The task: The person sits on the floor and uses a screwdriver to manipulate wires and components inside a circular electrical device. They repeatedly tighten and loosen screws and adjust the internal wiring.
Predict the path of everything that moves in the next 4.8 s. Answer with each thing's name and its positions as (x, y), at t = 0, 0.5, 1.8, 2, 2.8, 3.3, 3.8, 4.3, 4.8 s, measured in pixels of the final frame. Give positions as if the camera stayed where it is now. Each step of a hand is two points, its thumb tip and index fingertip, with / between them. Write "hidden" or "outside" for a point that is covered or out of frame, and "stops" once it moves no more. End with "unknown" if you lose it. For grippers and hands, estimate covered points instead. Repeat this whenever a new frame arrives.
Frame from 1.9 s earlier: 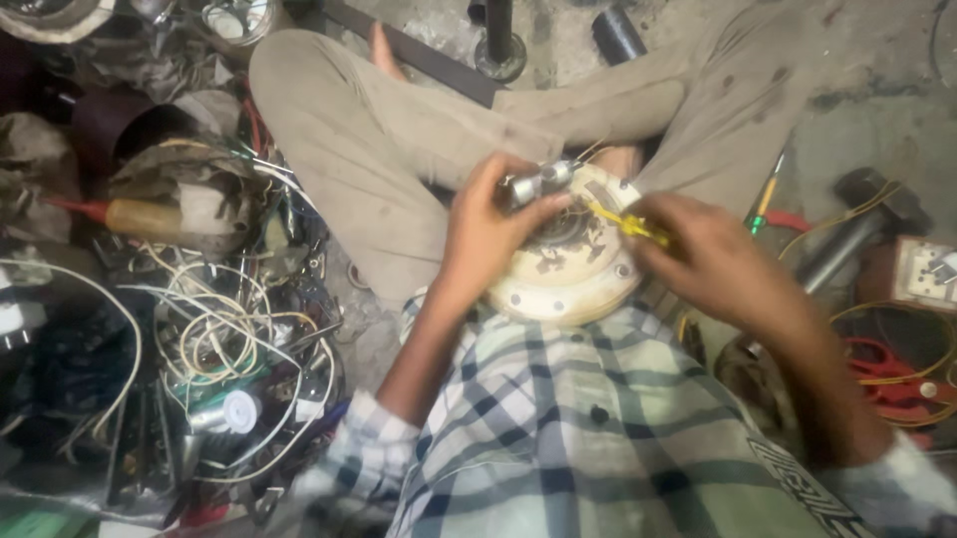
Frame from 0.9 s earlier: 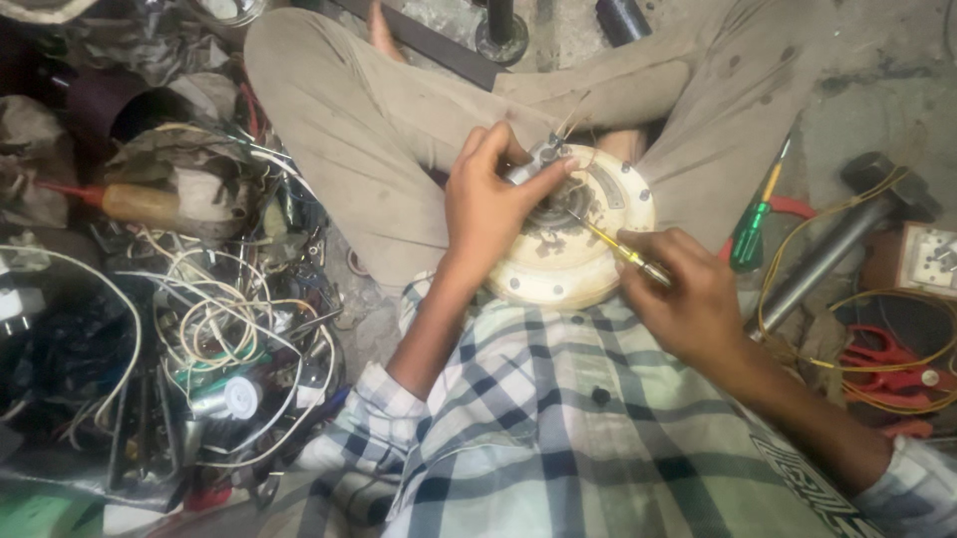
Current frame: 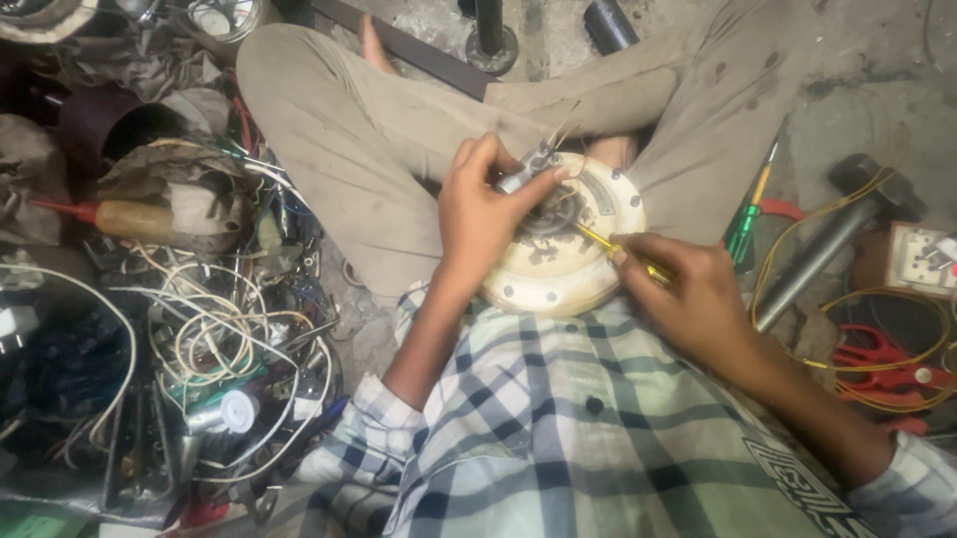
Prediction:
yellow-handled screwdriver: (619, 251) (620, 253) (620, 240) (618, 234) (645, 197) (643, 181) (608, 244) stops
left hand: (559, 175)/(507, 178) (557, 176)/(508, 178) (558, 174)/(512, 181) (537, 167)/(514, 171) (512, 169)/(508, 177) (517, 174)/(514, 171) stops
right hand: (622, 260)/(619, 244) (624, 256)/(625, 242) (612, 239)/(616, 216) (615, 248)/(621, 202) (622, 214)/(618, 189) (615, 193)/(623, 177) (631, 267)/(610, 228) stops

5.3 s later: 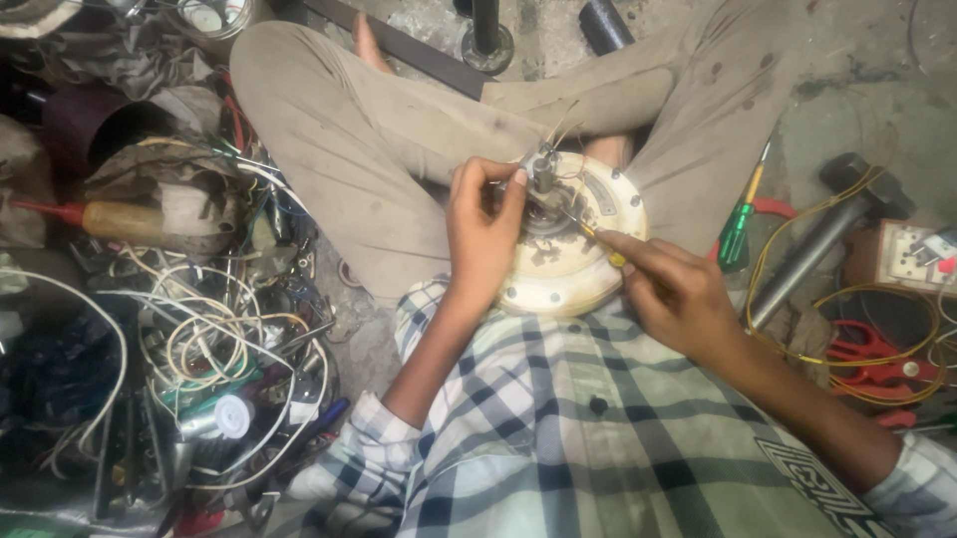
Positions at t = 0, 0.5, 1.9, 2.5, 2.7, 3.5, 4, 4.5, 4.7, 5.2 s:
yellow-handled screwdriver: (610, 253) (625, 229) (717, 177) (650, 226) (648, 224) (684, 162) (705, 274) (697, 285) stops
left hand: (522, 175)/(514, 178) (522, 173)/(512, 177) (581, 179)/(532, 170) (573, 159)/(536, 165) (572, 165)/(535, 160) (533, 154)/(542, 168) (533, 150)/(541, 162) stops
right hand: (630, 269)/(606, 231) (632, 233)/(644, 205) (726, 176)/(717, 189) (620, 241)/(656, 220) (615, 231)/(613, 206) (680, 174)/(696, 155) (720, 308)/(697, 264) (699, 320)/(694, 276) stops

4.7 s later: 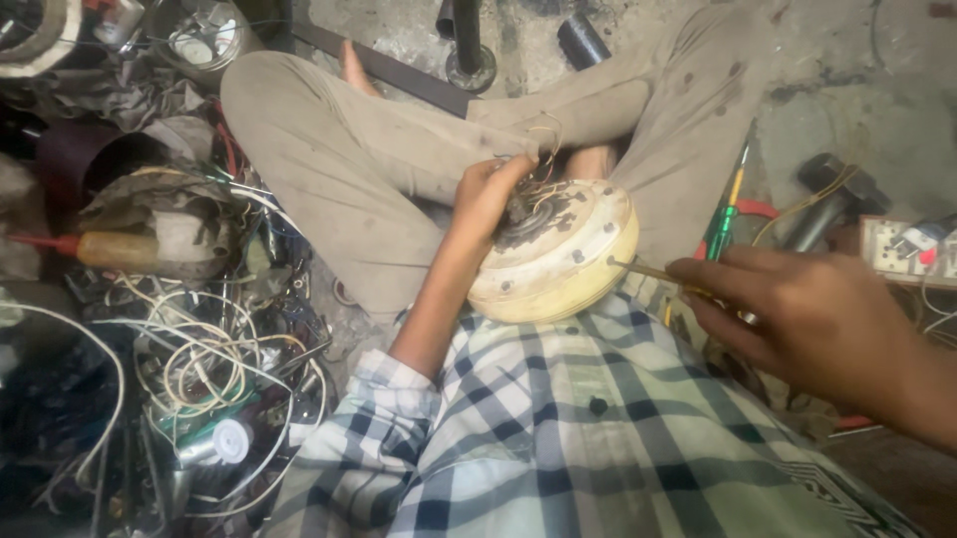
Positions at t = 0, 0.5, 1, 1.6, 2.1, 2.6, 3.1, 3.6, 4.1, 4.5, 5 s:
yellow-handled screwdriver: (685, 281) (686, 280) (690, 280) (695, 282) (704, 300) (696, 298) (694, 287) (695, 278) (694, 286) (699, 274) (750, 246)
left hand: (527, 160)/(534, 176) (529, 159)/(536, 178) (531, 158)/(538, 177) (531, 158)/(533, 184) (551, 169)/(522, 193) (550, 172)/(517, 201) (536, 172)/(521, 178) (621, 288)/(626, 231) (628, 267)/(635, 253) stops
right hand: (686, 316)/(678, 274) (689, 314)/(682, 275) (692, 315)/(684, 273) (693, 313)/(684, 274) (708, 305)/(695, 297) (694, 330)/(665, 287) (699, 303)/(687, 239) (714, 301)/(675, 224) (671, 307)/(670, 220) (700, 298)/(665, 202) (762, 262)/(774, 211)

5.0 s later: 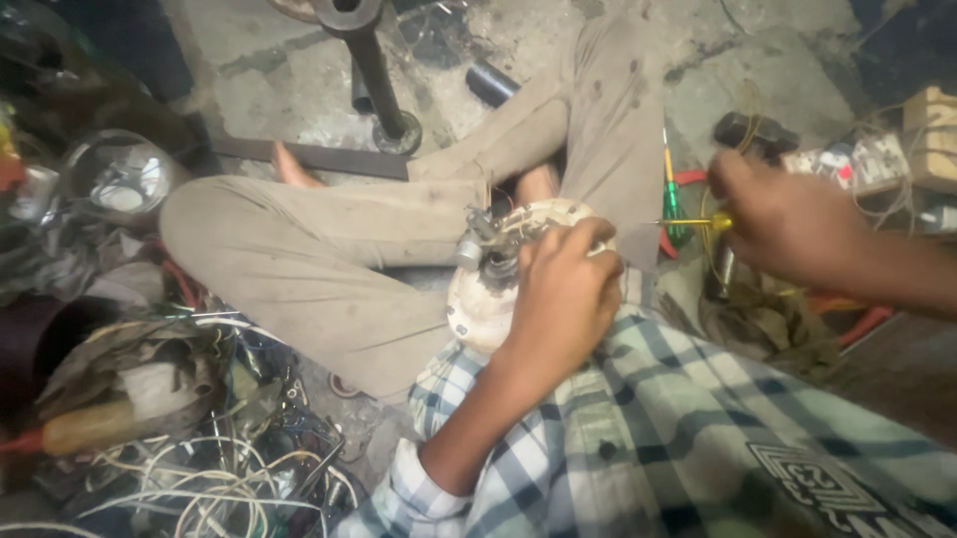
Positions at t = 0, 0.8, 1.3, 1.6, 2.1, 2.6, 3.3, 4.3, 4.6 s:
round cream ceiling fan motor: (531, 278) (555, 271) (552, 274) (554, 277) (556, 267) (564, 278) (554, 282) (542, 283) (543, 284)
yellow-handled screwdriver: (712, 223) (668, 229) (661, 238) (657, 237) (656, 230) (661, 245) (655, 241) (628, 231) (624, 221)
left hand: (614, 282)/(620, 269) (629, 279)/(632, 272) (637, 288)/(624, 266) (633, 280)/(636, 270) (642, 278)/(638, 258) (645, 285)/(641, 267) (672, 291)/(639, 271) (486, 239)/(485, 236) (526, 209)/(501, 250)
right hand: (728, 234)/(721, 185) (670, 240)/(680, 212) (657, 248)/(668, 220) (655, 248)/(663, 219) (652, 244)/(659, 219) (652, 254)/(660, 227) (654, 259)/(658, 232) (614, 248)/(625, 218) (603, 246)/(584, 221)

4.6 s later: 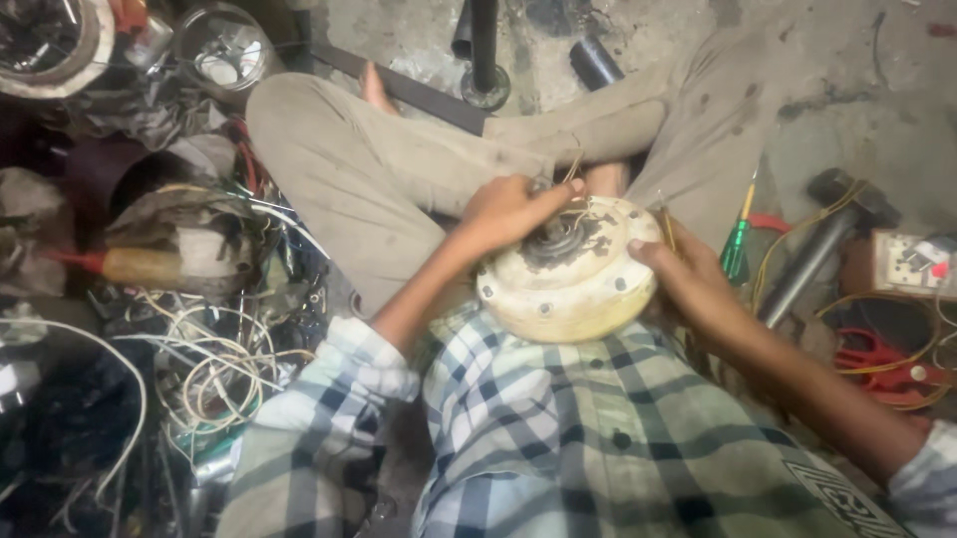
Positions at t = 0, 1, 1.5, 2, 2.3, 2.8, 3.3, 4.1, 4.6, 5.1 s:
round cream ceiling fan motor: (568, 267) (565, 280) (571, 263) (588, 256) (594, 258) (594, 258) (592, 258) (592, 258) (596, 261) (615, 249)
yellow-handled screwdriver: (668, 233) (658, 224) (664, 184) (761, 295) (745, 299) (740, 306) (738, 305) (745, 308) (743, 274) (749, 302)
left hand: (578, 189)/(540, 224) (560, 190)/(540, 224) (566, 190)/(540, 235) (581, 187)/(538, 239) (587, 187)/(549, 232) (586, 189)/(554, 229) (585, 188)/(556, 228) (586, 190)/(550, 229) (593, 196)/(553, 230) (649, 287)/(619, 225)
right hand: (639, 249)/(629, 222) (638, 239)/(635, 249) (642, 187)/(673, 178) (766, 313)/(737, 280) (746, 313)/(704, 278) (751, 315)/(711, 284) (748, 306)/(708, 282) (747, 292)/(721, 320) (735, 300)/(727, 268) (767, 311)/(758, 287)

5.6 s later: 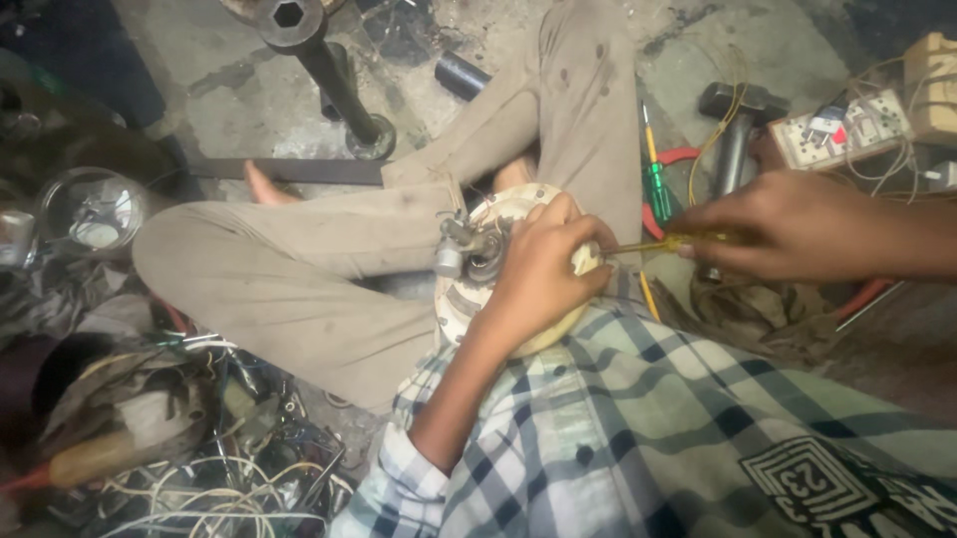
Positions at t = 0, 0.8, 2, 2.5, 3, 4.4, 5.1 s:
yellow-handled screwdriver: (673, 244) (669, 251) (662, 246) (654, 246) (687, 181) (682, 165) (673, 158)
left hand: (607, 274)/(609, 248) (606, 273)/(607, 250) (596, 270)/(595, 241) (589, 271)/(589, 244) (580, 254)/(585, 251) (616, 235)/(612, 224) (615, 229)/(633, 228)
right hand: (694, 266)/(665, 230) (664, 247)/(674, 254) (657, 266)/(606, 195) (666, 256)/(657, 210) (721, 162)/(710, 129) (681, 171)/(690, 139) (660, 169)/(678, 145)

